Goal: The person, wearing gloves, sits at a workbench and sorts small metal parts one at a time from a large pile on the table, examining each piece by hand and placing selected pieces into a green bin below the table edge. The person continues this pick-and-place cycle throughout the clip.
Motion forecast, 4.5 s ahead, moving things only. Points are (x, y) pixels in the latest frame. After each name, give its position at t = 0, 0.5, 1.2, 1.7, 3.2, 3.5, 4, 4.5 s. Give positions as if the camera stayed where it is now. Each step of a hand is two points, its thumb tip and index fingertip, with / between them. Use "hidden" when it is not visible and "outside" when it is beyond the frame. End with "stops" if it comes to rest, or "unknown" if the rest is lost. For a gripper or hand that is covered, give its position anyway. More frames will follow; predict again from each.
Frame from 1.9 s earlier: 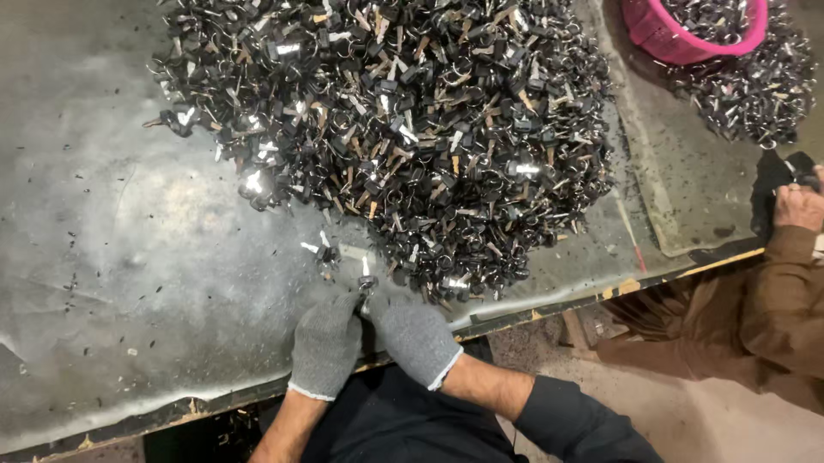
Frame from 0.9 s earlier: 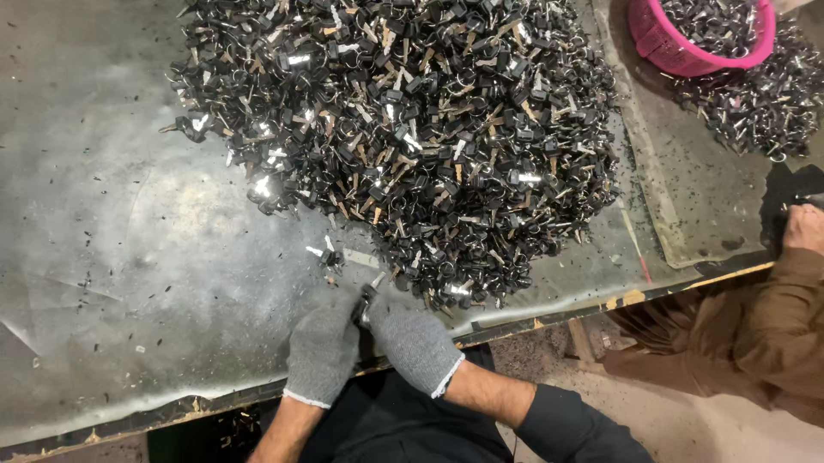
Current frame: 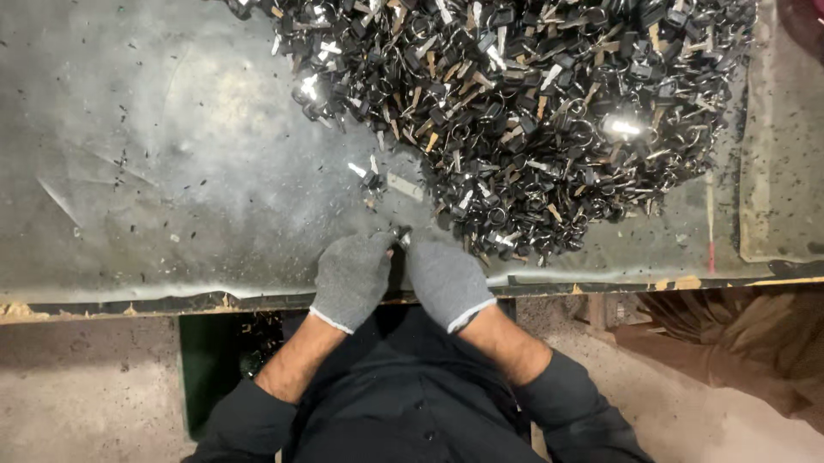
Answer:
small metal trimming knife: (406, 239) (401, 240) (400, 253) (401, 236) (403, 257) (411, 245) (415, 233) (398, 247)
black-headed keys on a ring: (373, 181) (373, 181) (373, 181) (373, 181) (391, 215) (381, 216) (390, 217) (395, 219)
left hand: (389, 252)/(392, 231) (372, 243)/(384, 224) (380, 243)/(385, 212) (380, 248)/(386, 227) (396, 221)/(398, 206) (384, 237)/(377, 209) (378, 239)/(385, 215) (376, 237)/(387, 212)
right hand: (417, 255)/(423, 247) (401, 260)/(412, 240) (412, 262)/(419, 244) (410, 247)/(416, 240) (407, 270)/(416, 227) (412, 261)/(423, 226) (406, 247)/(414, 229) (414, 246)/(416, 216)

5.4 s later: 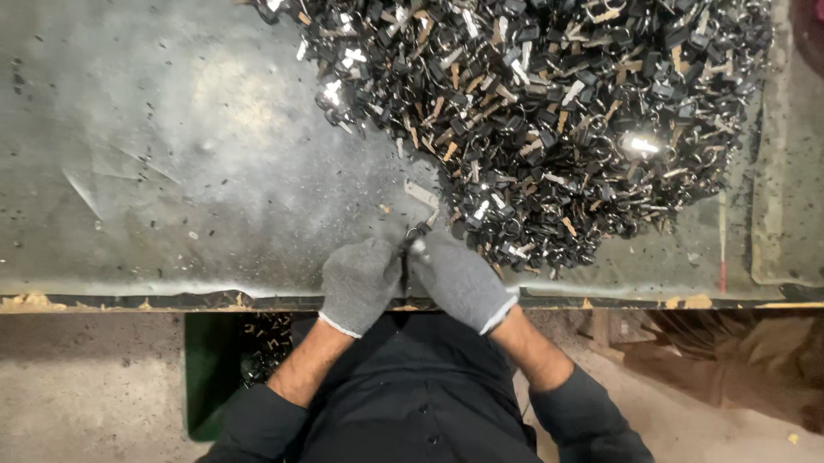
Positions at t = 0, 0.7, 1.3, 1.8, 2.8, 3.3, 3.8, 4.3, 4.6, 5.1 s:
small metal trimming knife: (418, 247) (424, 249) (406, 240) (415, 241) (409, 227) (414, 230) (405, 238) (422, 244) (406, 245) (421, 247)
black-headed keys on a ring: (417, 233) (413, 235) (397, 222) (403, 222) (397, 214) (411, 215) (408, 213) (408, 231) (405, 227) (344, 279)
left hand: (396, 260)/(387, 259) (403, 230)/(406, 213) (388, 240)/(390, 224) (395, 248)/(396, 223) (391, 242)/(394, 220) (391, 242)/(398, 216) (385, 240)/(399, 217) (392, 245)/(388, 231) (387, 251)/(393, 235) (332, 280)/(332, 263)
right hand: (416, 270)/(428, 262) (426, 275)/(443, 236) (424, 261)/(430, 252) (418, 255)/(428, 244) (422, 244)/(427, 232) (422, 244)/(433, 231) (422, 252)/(426, 234) (430, 261)/(429, 248) (415, 258)/(418, 250) (424, 265)/(428, 251)

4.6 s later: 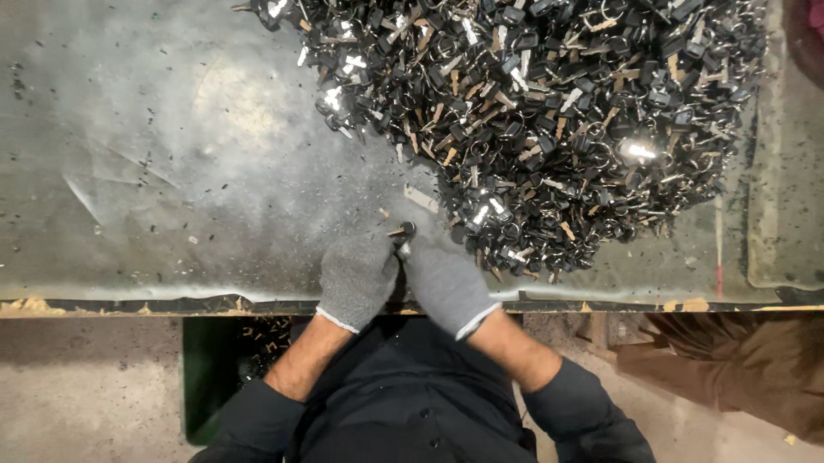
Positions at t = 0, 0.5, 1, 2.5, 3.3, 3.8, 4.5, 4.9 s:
small metal trimming knife: (406, 250) (420, 252) (421, 262) (434, 197) (430, 197) (431, 263) (434, 261) (426, 256)
black-headed keys on a ring: (404, 231) (343, 284) hidden hidden hidden hidden hidden hidden
black-headed keys on a ring: hidden hidden (369, 180) (428, 239) hidden hidden hidden hidden
left hand: (387, 255)/(393, 240) (332, 284)/(332, 268) (379, 188)/(381, 180) (435, 245)/(418, 204) (269, 221)/(255, 219) (420, 168)/(397, 158) (413, 259)/(423, 241) (395, 256)/(399, 242)
right hand: (415, 263)/(418, 254) (424, 269)/(427, 255) (418, 277)/(432, 225) (397, 341)/(397, 343) (404, 249)/(418, 219) (439, 286)/(442, 241) (434, 281)/(444, 265) (421, 266)/(428, 252)

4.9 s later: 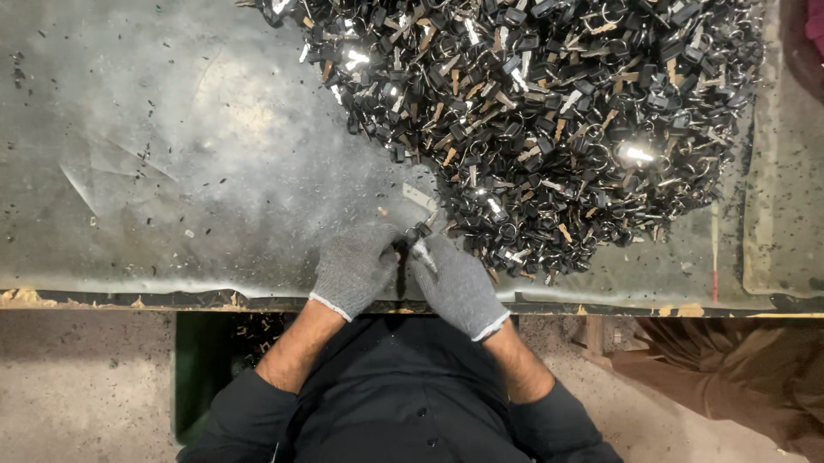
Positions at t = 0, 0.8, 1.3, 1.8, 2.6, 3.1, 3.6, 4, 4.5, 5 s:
left hand: (393, 254)/(396, 240) (390, 253)/(398, 222) (399, 257)/(381, 253) (402, 269)/(388, 265) (393, 254)/(390, 243) (393, 255)/(389, 245) (395, 253)/(395, 236) (398, 253)/(397, 235) (392, 255)/(391, 239) (397, 257)/(405, 234)
right hand: (418, 265)/(426, 252) (431, 257)/(435, 214) (437, 284)/(439, 243) (414, 273)/(424, 248) (412, 270)/(420, 249) (416, 265)/(426, 246) (434, 262)/(434, 244) (420, 263)/(428, 249) (417, 264)/(425, 241) (424, 264)/(434, 249)

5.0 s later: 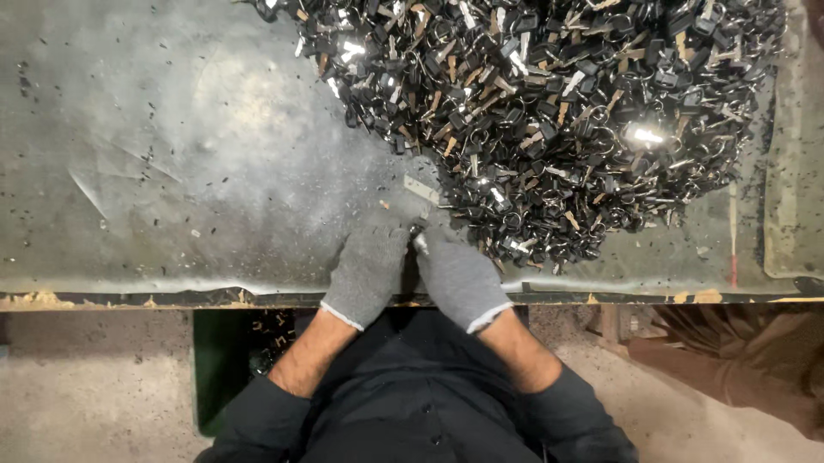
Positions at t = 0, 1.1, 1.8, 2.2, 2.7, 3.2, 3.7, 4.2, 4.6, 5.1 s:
small metal trimming knife: (421, 243) (415, 253) (418, 248) (432, 257) (419, 248) (418, 249) (420, 248) (417, 245) (411, 257) (424, 258)
black-headed keys on a ring: hidden hidden hidden (430, 214) (413, 227) (413, 229) (414, 229) (405, 226) (405, 226) (410, 238)
left hand: (401, 251)/(408, 227) (393, 257)/(395, 244) (404, 159)/(380, 200) (419, 226)/(412, 217) (396, 249)/(397, 236) (396, 254)/(396, 231) (397, 251)/(401, 223) (397, 249)/(400, 233) (389, 252)/(400, 231) (397, 261)/(389, 255)
right hand: (428, 257)/(438, 241) (422, 264)/(428, 256) (420, 263)/(429, 239) (427, 272)/(434, 234) (415, 264)/(428, 250) (426, 259)/(435, 253) (426, 261)/(433, 253) (428, 258)/(436, 240) (427, 270)/(427, 259) (431, 270)/(433, 248)

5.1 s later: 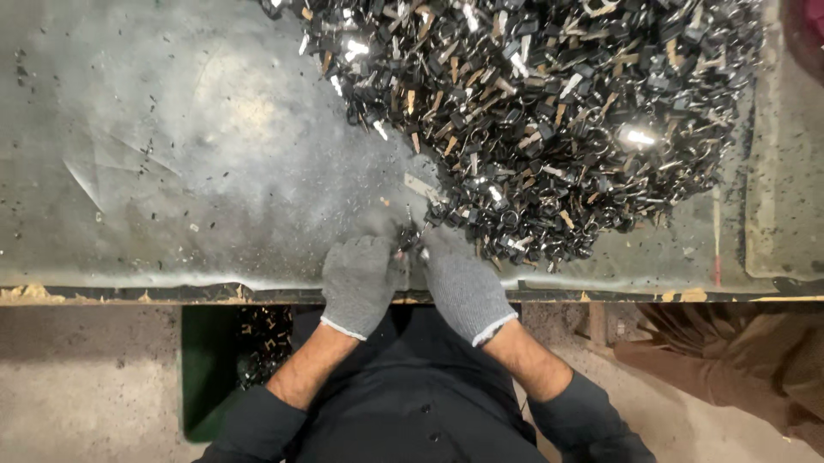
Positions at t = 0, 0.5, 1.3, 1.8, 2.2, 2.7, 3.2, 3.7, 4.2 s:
small metal trimming knife: (424, 255) (423, 264) (415, 236) (420, 245) (418, 245) (425, 240) (430, 244) (419, 243) (415, 250)
left hand: (397, 257)/(389, 251) (403, 271)/(395, 255) (396, 249)/(398, 237) (396, 246)/(402, 233) (398, 248)/(398, 235) (402, 244)/(400, 235) (402, 250)/(404, 238) (404, 251)/(404, 238) (396, 252)/(404, 227)
right hand: (430, 266)/(432, 245) (423, 275)/(426, 254) (412, 252)/(423, 240) (422, 258)/(433, 249) (426, 261)/(436, 254) (446, 253)/(444, 232) (429, 258)/(437, 241) (429, 253)/(439, 246) (418, 259)/(426, 249)

